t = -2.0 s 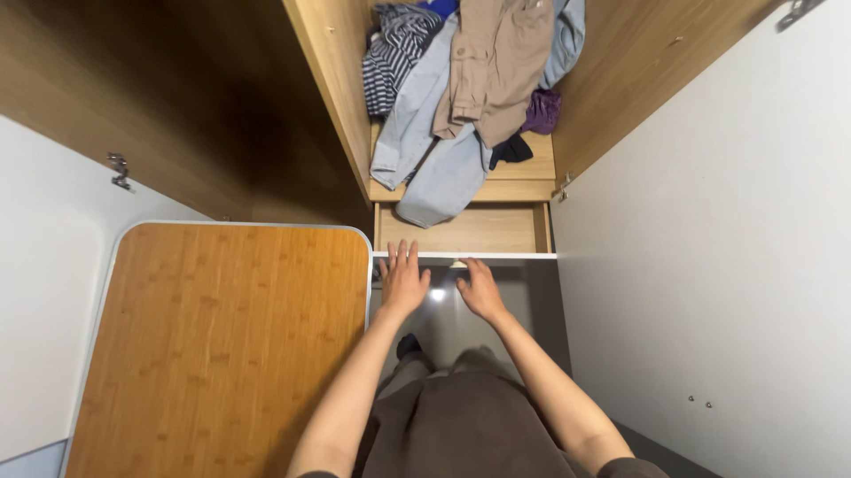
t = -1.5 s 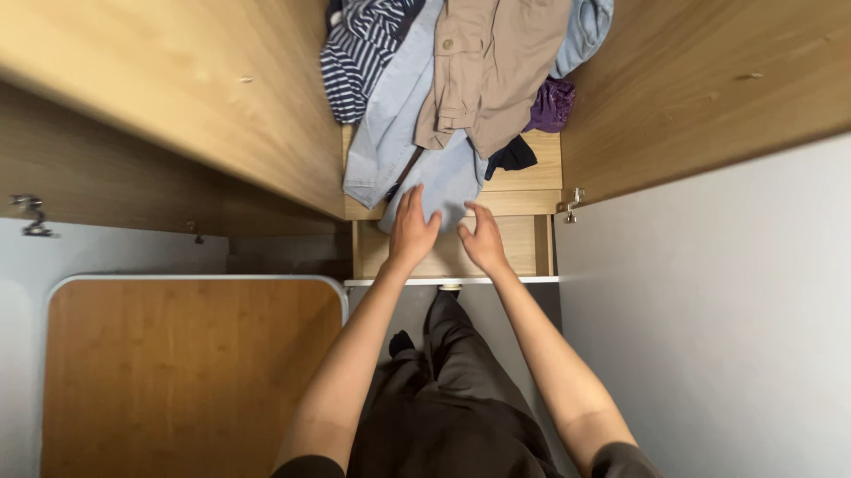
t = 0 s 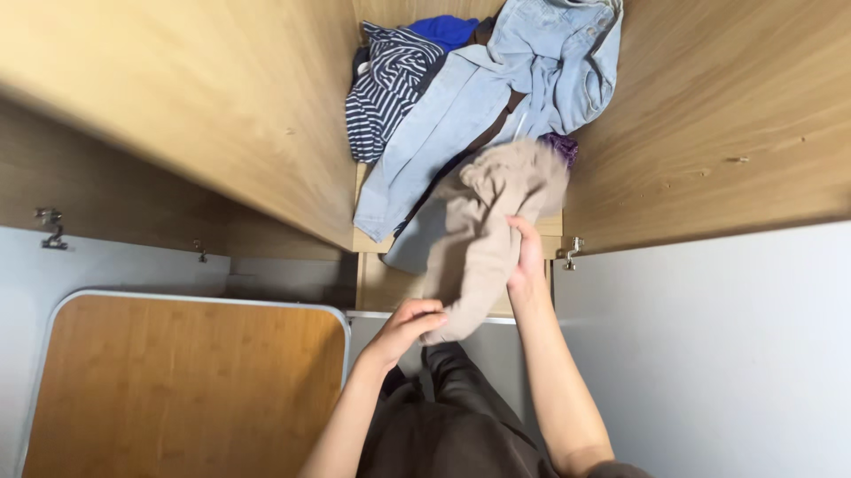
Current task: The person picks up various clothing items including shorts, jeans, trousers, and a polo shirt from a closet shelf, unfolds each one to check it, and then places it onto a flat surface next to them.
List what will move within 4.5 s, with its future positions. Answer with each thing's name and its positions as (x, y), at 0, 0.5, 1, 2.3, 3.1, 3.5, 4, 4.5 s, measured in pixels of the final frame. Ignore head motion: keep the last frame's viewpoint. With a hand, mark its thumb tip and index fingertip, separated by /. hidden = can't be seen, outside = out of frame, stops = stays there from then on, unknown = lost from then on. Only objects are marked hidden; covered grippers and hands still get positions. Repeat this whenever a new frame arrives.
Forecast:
beige cargo shorts: (489, 232) (463, 257) (430, 284) (372, 388) outside (282, 476) outside outside
left hand: (443, 317)/(452, 319) (424, 250)/(414, 216) (402, 253)/(420, 231) (270, 357)/(275, 332) outside (184, 454)/(175, 445) outside outside
right hand: (508, 216)/(494, 202) (521, 223)/(491, 209) (479, 252)/(464, 230) (482, 248)/(504, 242) (451, 343)/(442, 324) (442, 334)/(442, 323) (420, 366)/(421, 361) (407, 371)/(417, 369)

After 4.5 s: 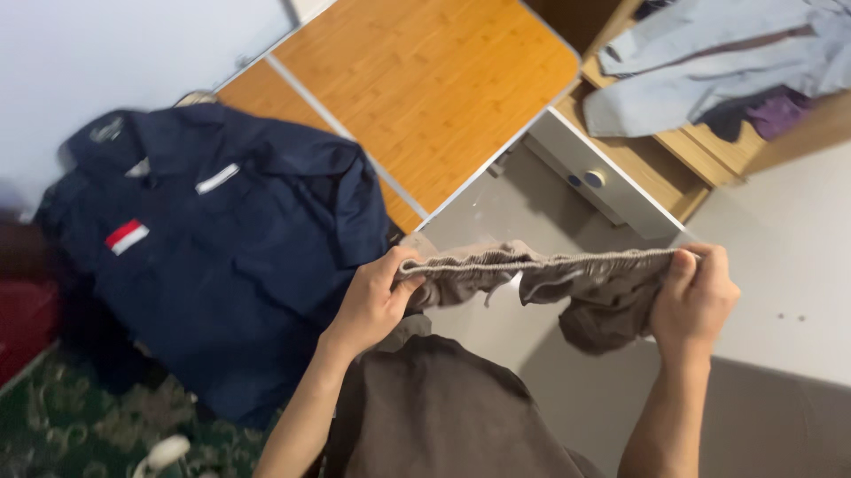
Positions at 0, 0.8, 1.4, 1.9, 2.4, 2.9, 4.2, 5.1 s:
beige cargo shorts: (545, 281) (241, 362) (138, 256) (156, 218) (174, 240) stops
left hand: (424, 274)/(417, 260) (103, 463)/(60, 447) (12, 254)/outside (43, 199)/(0, 187) (148, 253)/(105, 242) (185, 275)/(150, 261) (432, 284)/(426, 246) (667, 192)/(678, 148)
right hand: (682, 249)/(684, 256) (369, 252)/(374, 200) (176, 148)/(157, 111) (169, 122)/(163, 85) (226, 190)/(219, 151) (248, 236)/(240, 199) (470, 285)/(467, 268) (717, 222)/(742, 197)

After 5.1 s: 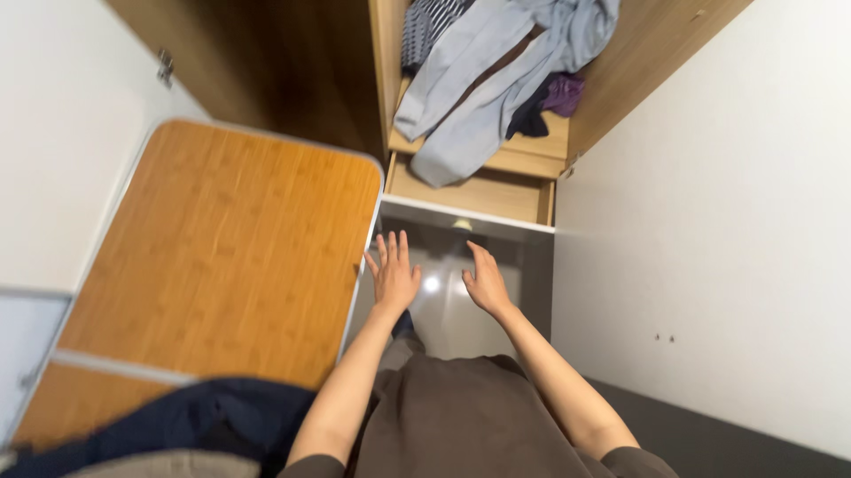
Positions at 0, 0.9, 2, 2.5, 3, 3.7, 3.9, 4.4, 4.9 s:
light blue jeans: (499, 73) (499, 73) (596, 3) outside (646, 11) outside (637, 1) (587, 64) (523, 120)
left hand: (418, 268)/(400, 232) (556, 96)/(547, 65) (595, 43)/(589, 17) (619, 12)/outside (547, 4)/outside outside outside (475, 69)/(451, 6) (421, 122)/(424, 128)
right hand: (465, 271)/(470, 241) (600, 125)/(618, 101) outside outside outside outside (745, 31)/outside (716, 33)/(715, 30) (607, 72)/(611, 72)

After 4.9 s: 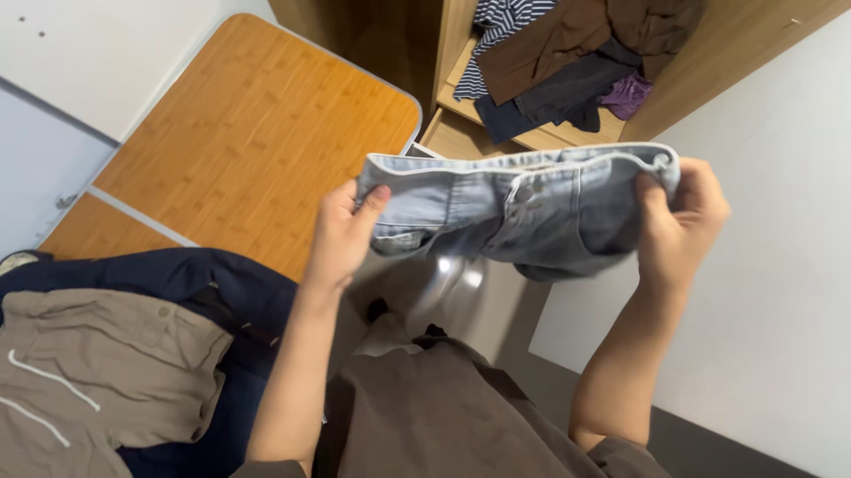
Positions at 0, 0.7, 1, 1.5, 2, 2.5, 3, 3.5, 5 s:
light blue jeans: (519, 212) (469, 245) (451, 268) (423, 318) (314, 362) (177, 413) (34, 389) (143, 359) (136, 362)
left hand: (389, 188)/(396, 192) (385, 304)/(376, 276) (368, 320)/(363, 309) (376, 420)/(375, 397) outside outside outside outside outside
right hand: (642, 175)/(646, 176) (574, 196)/(570, 204) (528, 224)/(528, 225) (462, 277)/(457, 255) (363, 250)/(353, 252) (180, 238)/(240, 231) outside (34, 261)/(36, 243) (234, 307)/(226, 285)

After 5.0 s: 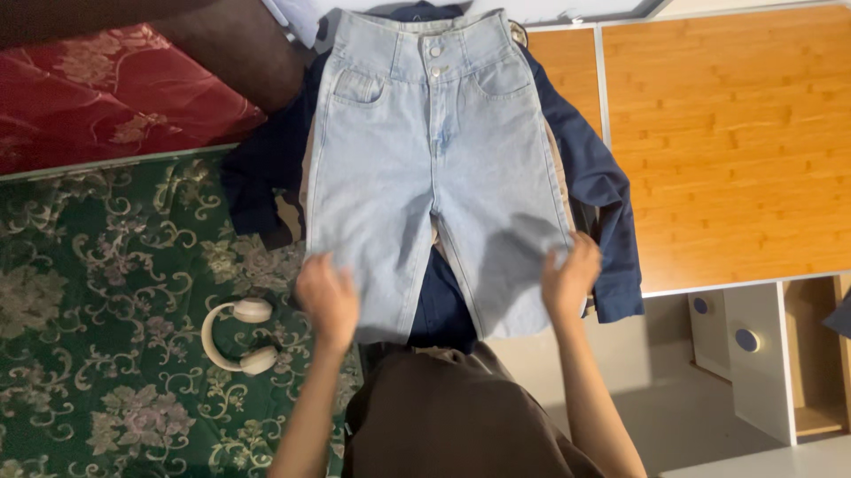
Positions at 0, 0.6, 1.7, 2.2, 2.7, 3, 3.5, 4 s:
light blue jeans: (436, 179) (421, 193) (421, 193) (421, 193) (421, 193) (421, 193) (421, 193) hidden
left hand: (349, 270)/(330, 253) (384, 247)/(366, 213) (394, 114)/(370, 76) (428, 246)/(408, 218) (542, 371)/(552, 333) (622, 446)/(650, 415) outside/(831, 472) outside
right hand: (551, 252)/(572, 234) (498, 232)/(528, 201) (478, 133)/(500, 83) (485, 269)/(504, 237) (549, 389)/(565, 364) (635, 455)/(668, 439) outside outside

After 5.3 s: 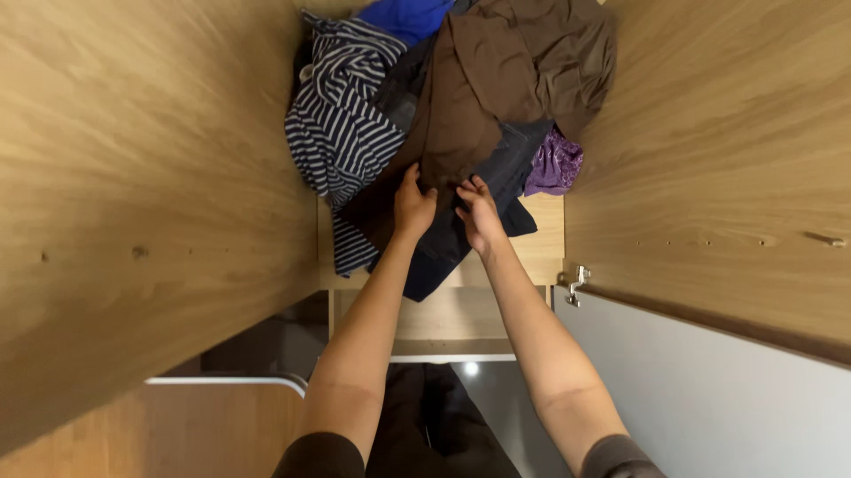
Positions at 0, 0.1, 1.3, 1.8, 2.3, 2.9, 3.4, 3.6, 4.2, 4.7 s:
brown trousers: (492, 93) (486, 99) (500, 163) (379, 241) (338, 324) (362, 359) (340, 302) (375, 287) (315, 351) (283, 350)
left hand: (436, 187)/(416, 161) (443, 188)/(423, 169) (409, 234)/(421, 218) (301, 294)/(339, 260) (195, 355)/(238, 346) (204, 409)/(197, 391) outside outside outside outside
right hand: (462, 189)/(470, 176) (461, 188)/(467, 180) (517, 248)/(530, 222) (388, 470)/(377, 400) (411, 386)/(416, 304) outside/(342, 427) outside outside (439, 456)/(412, 416) (362, 417)/(352, 395)

